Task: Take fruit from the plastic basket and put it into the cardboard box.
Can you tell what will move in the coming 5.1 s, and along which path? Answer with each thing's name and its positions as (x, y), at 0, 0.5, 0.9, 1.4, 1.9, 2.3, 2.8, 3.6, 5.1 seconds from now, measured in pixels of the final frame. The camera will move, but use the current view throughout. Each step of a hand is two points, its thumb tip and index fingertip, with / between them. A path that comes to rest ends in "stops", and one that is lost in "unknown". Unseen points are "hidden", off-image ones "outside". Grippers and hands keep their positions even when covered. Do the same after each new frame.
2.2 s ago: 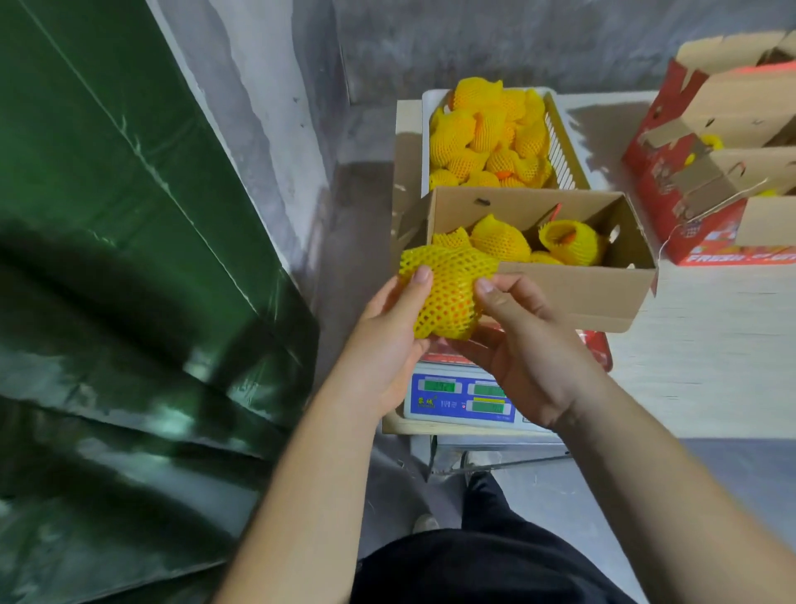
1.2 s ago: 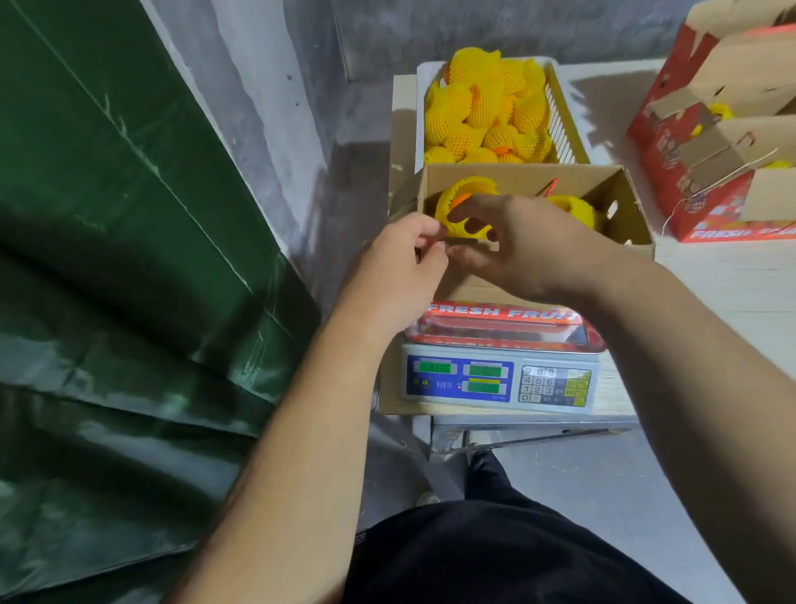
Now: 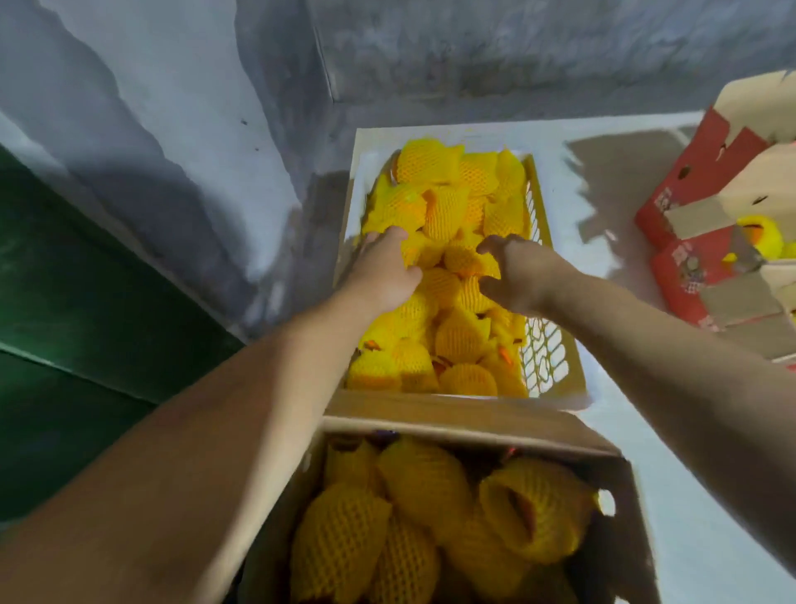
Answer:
orange in yellow foam net: (383, 230) (388, 247) (392, 261) (399, 317) (370, 494) hidden hidden (444, 567) (444, 567)
orange in yellow foam net: (445, 212) (445, 212) (456, 226) (495, 299) outside outside outside (561, 601) hidden
left hand: (414, 270)/(402, 234) (387, 251)/(385, 225) (412, 273)/(398, 214) (412, 310)/(408, 294) outside/(314, 472) outside unknown
right hand: (481, 284)/(483, 249) (432, 237)/(434, 197) (437, 245)/(452, 200) (486, 301)/(481, 256) outside outside unknown

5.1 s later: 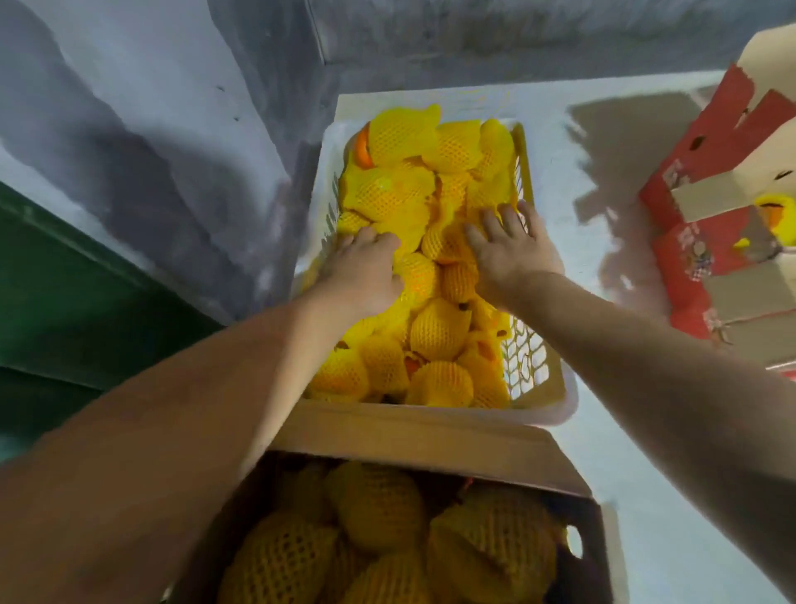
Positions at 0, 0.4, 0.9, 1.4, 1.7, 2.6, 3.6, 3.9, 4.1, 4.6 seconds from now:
orange in yellow foam net: (383, 193) (383, 193) (392, 205) (403, 277) (272, 425) hidden hidden outside stops
orange in yellow foam net: (488, 249) (488, 249) (493, 261) (476, 265) (525, 463) hidden hidden hidden hidden (314, 486)
left hand: (396, 276)/(392, 243) (376, 195)/(384, 166) (398, 249)/(382, 192) (421, 227)/(419, 231) (229, 392)/(266, 380) outside outside outside outside (189, 596)/(182, 507)
right hand: (485, 268)/(469, 225) (476, 254)/(472, 235) (484, 266)/(477, 236) (474, 292)/(476, 245) (481, 377)/(520, 268) unknown

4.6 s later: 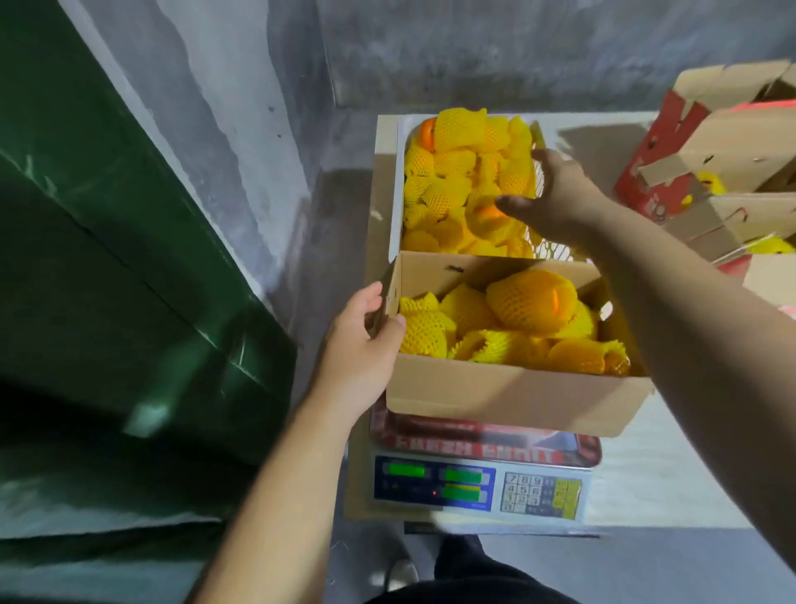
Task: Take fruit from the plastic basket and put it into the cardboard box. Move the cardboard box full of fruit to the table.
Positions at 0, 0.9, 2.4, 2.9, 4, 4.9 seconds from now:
cardboard fruit box: (512, 346) (570, 393) outside outside outside outside
orange in yellow foam net: (494, 214) (562, 253) hidden hidden hidden hidden
left hand: (400, 312)/(383, 278) (434, 334)/(460, 317) outside outside outside outside
right hand: (494, 202)/(530, 155) (755, 412)/(750, 448) outside outside outside outside

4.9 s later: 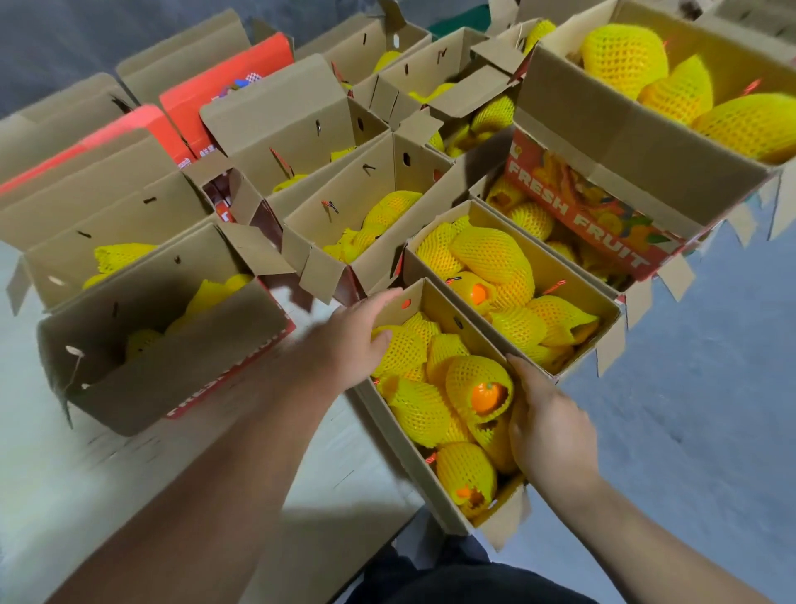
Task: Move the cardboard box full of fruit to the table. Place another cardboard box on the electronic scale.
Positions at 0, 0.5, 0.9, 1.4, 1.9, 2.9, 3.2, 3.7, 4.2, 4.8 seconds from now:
cardboard fruit box: (438, 408) (433, 383) (432, 369) (445, 375) (424, 390) stops
cardboard fruit box: (367, 218) (367, 218) (367, 218) (367, 218) (363, 205) (341, 249) (355, 217) (299, 161) (10, 505) outside
left hand: (395, 330)/(404, 293) (352, 299)/(332, 273) (395, 351)/(349, 334) (351, 340)/(359, 318) (433, 202)/(416, 175) (311, 286)/(265, 245) (312, 286)/(246, 238) unknown
right hand: (506, 393)/(504, 352) (482, 369)/(473, 334) (451, 354)/(459, 303) (390, 312)/(384, 266) (447, 168)/(449, 149) (413, 196)/(404, 182) (425, 124)/(410, 115) outside (28, 414)/outside outside

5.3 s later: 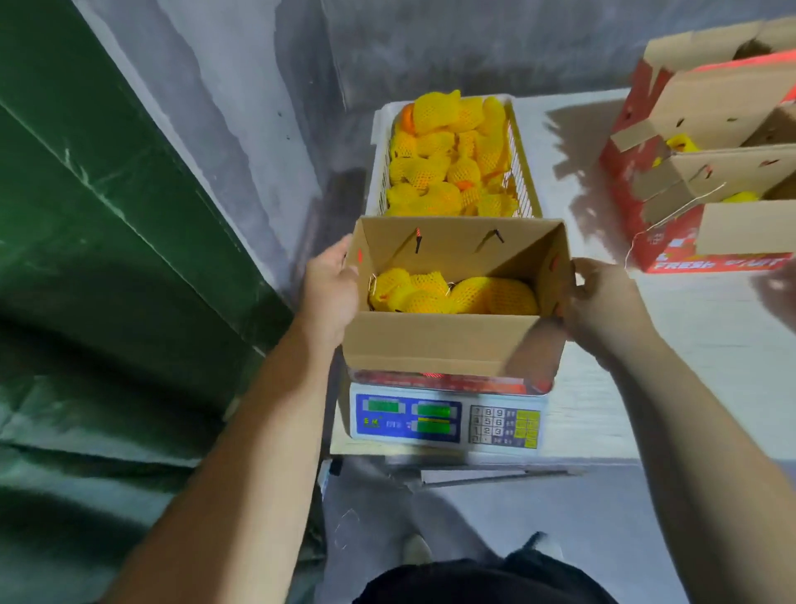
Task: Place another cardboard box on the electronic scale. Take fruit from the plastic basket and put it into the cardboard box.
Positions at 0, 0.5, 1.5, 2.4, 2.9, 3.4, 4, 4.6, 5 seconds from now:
cardboard fruit box: (456, 303) (478, 299) stops
orange in yellow foam net: (432, 112) (432, 112) (432, 112) (432, 112) (432, 112) (441, 112) (430, 134) (428, 165) (402, 142)
orange in yellow foam net: (469, 113) (469, 113) (469, 113) (469, 113) (469, 113) (469, 113) (456, 120) (436, 138) (447, 118)
left hand: (354, 257)/(381, 239) (355, 323)/(360, 295) (317, 351)/(333, 335) (431, 153)/(446, 143) (425, 126)/(410, 93) (433, 130)/(422, 110) (443, 126)/(420, 137) (443, 152)/(420, 164) (412, 126)/(400, 143)
right hand: (559, 262)/(556, 294) (492, 348)/(490, 311) (413, 352)/(402, 313) (483, 139)/(476, 124) (462, 141)/(462, 112) (469, 135)/(470, 108) (462, 138)/(468, 101) (441, 150)/(439, 129) (433, 92)/(436, 101)

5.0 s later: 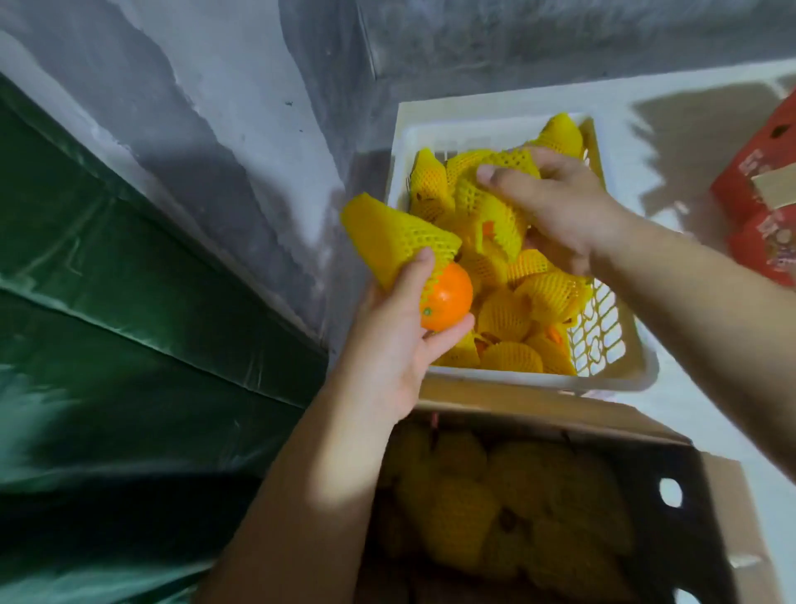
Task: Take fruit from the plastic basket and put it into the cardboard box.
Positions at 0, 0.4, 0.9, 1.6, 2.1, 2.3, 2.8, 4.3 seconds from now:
orange in yellow foam net: (417, 264) (329, 381) outside outside outside outside outside (488, 470)
orange in yellow foam net: (495, 205) (497, 541) hidden hidden hidden hidden (546, 530) (546, 530)
left hand: (432, 248)/(415, 248) (353, 393)/(350, 361) outside outside outside outside outside (433, 331)/(420, 281)
right hand: (472, 176)/(478, 181) (452, 579)/(505, 404) outside outside outside outside outside (543, 319)/(539, 274)

